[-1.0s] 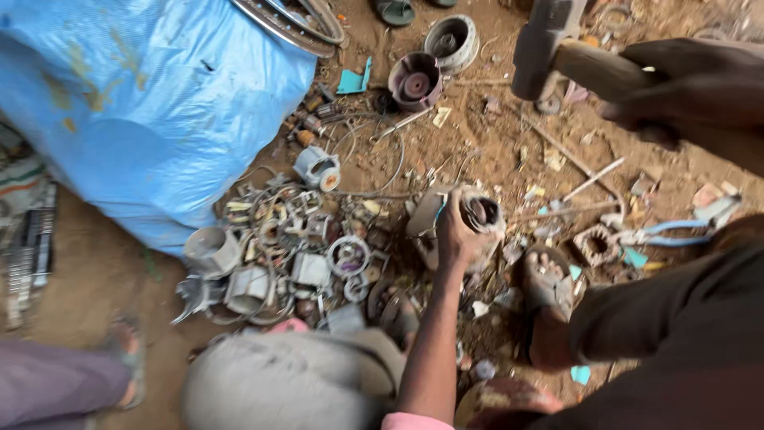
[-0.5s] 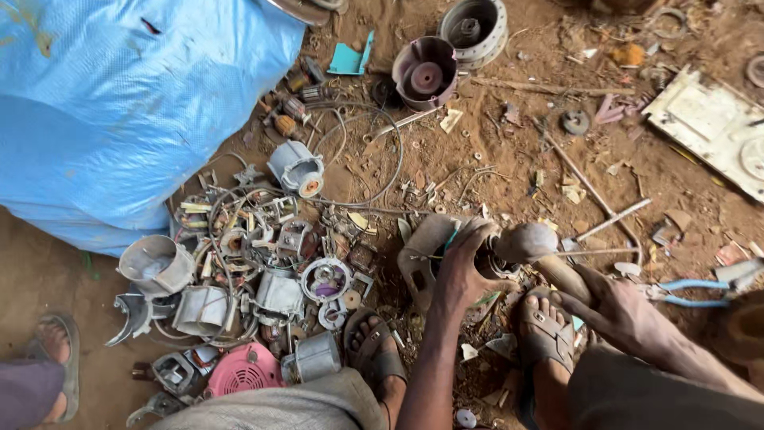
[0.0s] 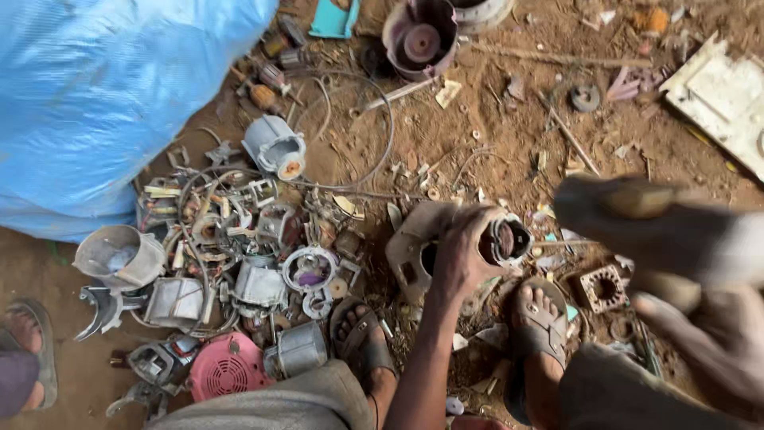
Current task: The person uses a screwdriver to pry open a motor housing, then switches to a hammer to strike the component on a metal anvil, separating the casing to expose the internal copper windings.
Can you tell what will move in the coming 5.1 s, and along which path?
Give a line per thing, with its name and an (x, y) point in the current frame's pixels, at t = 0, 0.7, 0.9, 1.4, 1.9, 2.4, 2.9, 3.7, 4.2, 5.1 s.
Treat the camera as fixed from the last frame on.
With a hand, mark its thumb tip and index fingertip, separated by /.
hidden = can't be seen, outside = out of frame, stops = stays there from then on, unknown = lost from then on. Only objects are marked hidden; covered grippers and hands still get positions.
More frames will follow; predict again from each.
wooden-handled hammer: (663, 257) (630, 276) (610, 248) (579, 261) (628, 262) (607, 236) (587, 248) (608, 267) (596, 269) (588, 288)
motor housing with copper windings: (501, 241) (515, 251) (509, 252) (512, 247) (484, 229) (470, 233) (471, 240) (469, 240) (469, 248) (455, 235)
left hand: (520, 278)/(498, 212) (523, 281)/(513, 215) (522, 278)/(509, 213) (522, 280)/(512, 215) (491, 259)/(481, 201) (479, 263)/(465, 200) (482, 264)/(481, 209) (478, 266)/(478, 209) (483, 267)/(463, 210) (443, 251)/(450, 210)
right hand: (634, 299)/(645, 277) (614, 308)/(626, 293) (616, 294)/(630, 302) (611, 303)/(627, 296) (623, 308)/(618, 279) (599, 287)/(594, 259) (605, 298)/(609, 281) (586, 298)/(589, 286) (580, 290)/(569, 268) (575, 315)/(576, 319)

